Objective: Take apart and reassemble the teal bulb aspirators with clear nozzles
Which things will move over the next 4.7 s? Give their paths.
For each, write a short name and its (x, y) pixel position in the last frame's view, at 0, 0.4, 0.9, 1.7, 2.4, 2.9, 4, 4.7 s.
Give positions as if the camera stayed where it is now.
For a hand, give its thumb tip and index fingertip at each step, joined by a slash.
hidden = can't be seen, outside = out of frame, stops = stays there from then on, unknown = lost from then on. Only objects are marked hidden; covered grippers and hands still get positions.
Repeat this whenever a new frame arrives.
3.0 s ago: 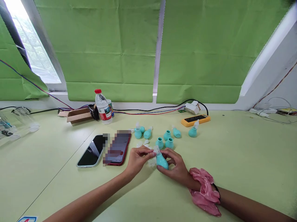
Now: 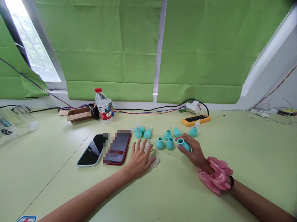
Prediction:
teal bulb aspirator: (194, 132) (194, 132) (194, 132) (181, 152) (168, 170) (166, 161) stops
clear plastic nozzle: (197, 124) (197, 124) (197, 124) (175, 145) (157, 164) (159, 152) (157, 156) (157, 156)
left hand: (155, 157)/(153, 148) (158, 166)/(156, 148) (156, 160)/(155, 149) (152, 155)/(154, 147) (151, 145)/(147, 150) (151, 150)/(153, 149) (155, 156)/(158, 157) (156, 159)/(155, 160)
right hand: (178, 146)/(176, 143) (179, 141)/(178, 137) (194, 127)/(210, 118) (177, 153)/(175, 148) (161, 173)/(160, 165) (162, 158)/(158, 155) (162, 161)/(160, 154) (161, 162)/(159, 155)

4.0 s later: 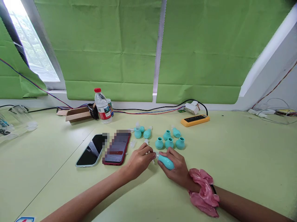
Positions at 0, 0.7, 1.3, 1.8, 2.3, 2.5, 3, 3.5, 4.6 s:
teal bulb aspirator: (166, 162) (166, 163) (167, 163) (167, 162) (167, 164) (168, 161) (167, 159) (162, 179) (190, 128)
left hand: (154, 156)/(157, 157) (155, 158)/(154, 160) (157, 158)/(158, 158) (155, 157)/(157, 157) (155, 158)/(155, 162) (152, 147)/(152, 153) (146, 146)/(147, 146) (159, 162)/(148, 175) (150, 154)/(151, 143)
right hand: (161, 161)/(159, 154) (160, 161)/(158, 155) (160, 163)/(158, 156) (160, 162)/(159, 155) (160, 163)/(158, 156) (161, 161)/(160, 154) (159, 160)/(160, 153) (154, 183)/(153, 179) (190, 124)/(189, 123)

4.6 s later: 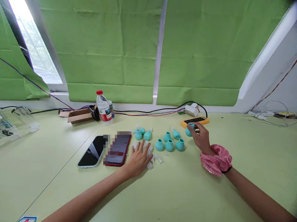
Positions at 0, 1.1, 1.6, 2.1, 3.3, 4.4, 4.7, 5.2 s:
teal bulb aspirator: (190, 130) hidden (182, 135) stops
teal bulb aspirator: (176, 134) (175, 123) (164, 169) (165, 162) (162, 167) (161, 175) (160, 179) (161, 182)
clear plastic nozzle: (173, 129) (168, 115) (154, 164) (155, 156) (157, 155) hidden hidden hidden
left hand: (150, 155)/(151, 145) (152, 155)/(154, 147) (155, 159)/(153, 160) (150, 151)/(151, 146) (153, 158)/(154, 158) (156, 160)/(150, 169) (156, 163)/(148, 177) (157, 165)/(147, 177)
right hand: (189, 126)/(189, 125) (172, 124)/(172, 118) (158, 170)/(156, 163) (158, 162)/(158, 158) (159, 156)/(159, 160) (151, 173)/(151, 173) (152, 180)/(152, 182) (154, 185)/(157, 192)

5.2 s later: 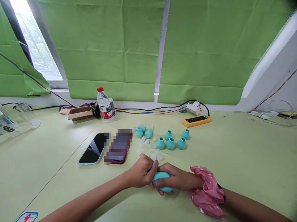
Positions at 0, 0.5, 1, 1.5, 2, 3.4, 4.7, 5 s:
teal bulb aspirator: (162, 181) (171, 148) (161, 124) hidden hidden (160, 130) stops
teal bulb aspirator: (148, 133) (148, 133) (148, 133) hidden hidden (169, 148) (166, 156) (168, 149)
left hand: (159, 164)/(149, 175) (155, 155)/(151, 153) (152, 153)/(149, 141) (154, 158)/(156, 147) (149, 150)/(149, 139) (150, 149)/(147, 148) (153, 152)/(154, 156) (146, 147)/(148, 148)
right hand: (155, 184)/(158, 191) (166, 152)/(165, 152) (159, 124)/(158, 122) unknown

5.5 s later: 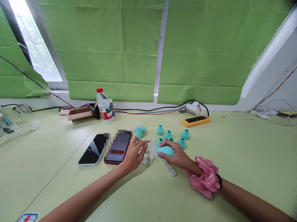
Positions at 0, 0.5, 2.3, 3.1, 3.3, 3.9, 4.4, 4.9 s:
teal bulb aspirator: (166, 151) (163, 165) (151, 132) stops
teal bulb aspirator: (142, 129) (142, 129) (145, 112) (166, 158) (168, 154) (163, 156) stops
clear plastic nozzle: (153, 149) (151, 165) hidden hidden hidden hidden hidden hidden
clear plastic nozzle: hidden hidden (138, 109) (155, 151) (159, 146) (154, 148) stops
left hand: (148, 147)/(151, 144) (157, 155)/(152, 175) (149, 152)/(150, 145) (151, 149)/(152, 145) (151, 152)/(154, 144) (154, 153)/(152, 146) (152, 154)/(154, 150) (151, 154)/(154, 152)
right hand: (159, 154)/(160, 149) (156, 169)/(159, 163) (147, 111)/(148, 107) (162, 159)/(162, 158) (162, 155)/(163, 155) (158, 157)/(157, 155) (158, 157)/(158, 158) (157, 156)/(158, 159)

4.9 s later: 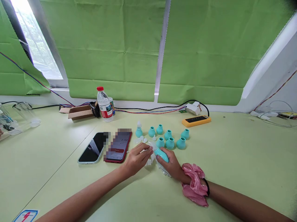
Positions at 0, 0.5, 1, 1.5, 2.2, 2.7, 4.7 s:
teal bulb aspirator: (162, 155) (161, 155) (162, 154) (160, 156) (163, 150) (157, 164) hidden
teal bulb aspirator: (139, 132) (139, 132) (139, 132) (139, 132) (139, 132) (139, 132) (146, 115)
clear plastic nozzle: (154, 148) (153, 147) (154, 146) (152, 146) (153, 143) (147, 162) hidden
left hand: (150, 153)/(154, 151) (150, 152)/(152, 152) (152, 151)/(153, 149) (150, 149)/(151, 152) (146, 145)/(149, 145) (154, 151)/(147, 166) (143, 143)/(147, 143)
right hand: (156, 156)/(157, 159) (156, 154)/(158, 159) (157, 154)/(158, 158) (155, 157)/(157, 156) (159, 151)/(160, 150) (151, 171)/(149, 168) (146, 110)/(147, 112)

